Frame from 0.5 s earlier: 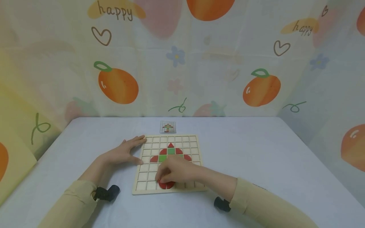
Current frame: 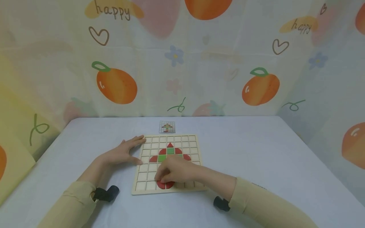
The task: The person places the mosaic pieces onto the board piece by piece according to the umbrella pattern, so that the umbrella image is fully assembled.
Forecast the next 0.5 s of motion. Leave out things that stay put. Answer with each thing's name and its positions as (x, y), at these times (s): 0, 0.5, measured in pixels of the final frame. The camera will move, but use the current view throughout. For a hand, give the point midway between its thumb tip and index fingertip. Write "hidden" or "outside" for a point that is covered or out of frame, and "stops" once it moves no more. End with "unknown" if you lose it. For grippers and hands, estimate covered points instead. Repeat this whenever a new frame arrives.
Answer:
right hand: (155, 180) (159, 170)

